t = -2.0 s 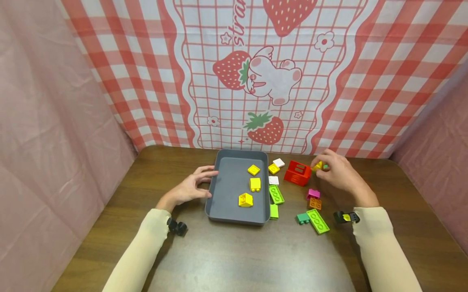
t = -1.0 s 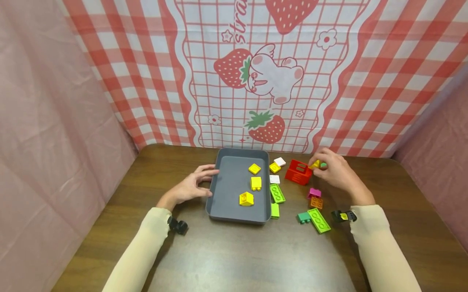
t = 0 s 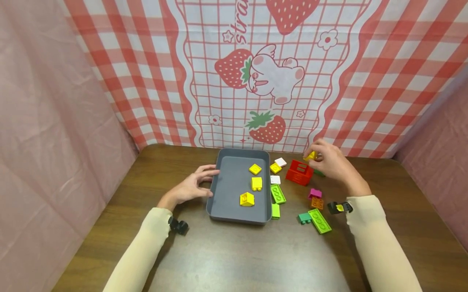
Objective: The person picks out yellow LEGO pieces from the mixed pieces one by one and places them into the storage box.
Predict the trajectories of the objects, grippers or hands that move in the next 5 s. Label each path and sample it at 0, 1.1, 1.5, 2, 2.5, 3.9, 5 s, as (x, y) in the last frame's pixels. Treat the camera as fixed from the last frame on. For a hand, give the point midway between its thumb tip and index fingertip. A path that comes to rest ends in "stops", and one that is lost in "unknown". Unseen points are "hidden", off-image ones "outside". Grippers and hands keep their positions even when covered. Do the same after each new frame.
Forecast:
yellow LEGO brick: (311, 157) (293, 158) (287, 161) (279, 163) (270, 164) (258, 166) (242, 167)
right hand: (309, 161) (293, 162) (286, 165) (278, 167) (270, 170) (259, 171) (243, 174)

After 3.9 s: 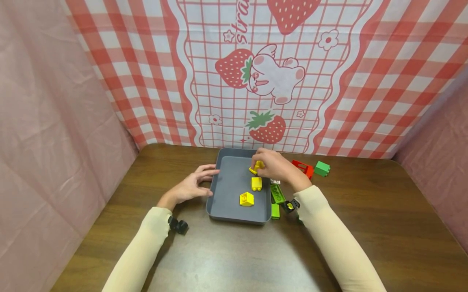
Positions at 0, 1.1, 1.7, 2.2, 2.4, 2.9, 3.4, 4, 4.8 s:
yellow LEGO brick: (258, 165) (242, 167) (239, 178) (239, 181) stops
right hand: (259, 171) (243, 174) (243, 183) (243, 187) (243, 188) (243, 189) (241, 189) (238, 182) (241, 173)

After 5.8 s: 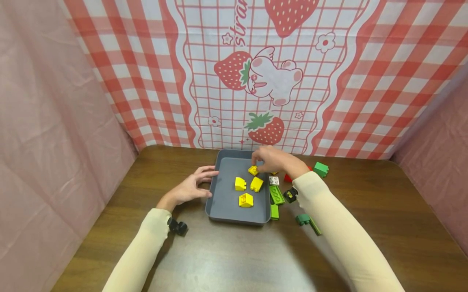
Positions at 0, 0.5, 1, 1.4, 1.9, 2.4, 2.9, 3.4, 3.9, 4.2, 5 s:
right hand: (259, 169) (271, 169) (277, 169) (276, 169) (274, 170) (274, 173) (276, 175) (277, 176) (278, 175) (278, 175) (280, 168)

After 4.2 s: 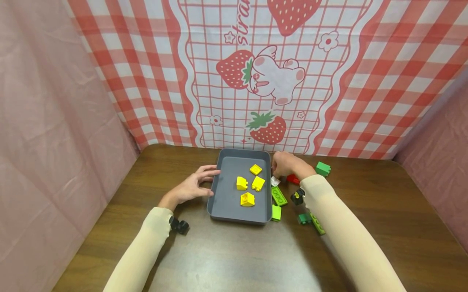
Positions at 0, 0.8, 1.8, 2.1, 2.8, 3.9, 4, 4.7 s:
right hand: (280, 175) (281, 168) (280, 163) (274, 163) (258, 164) (245, 169) stops

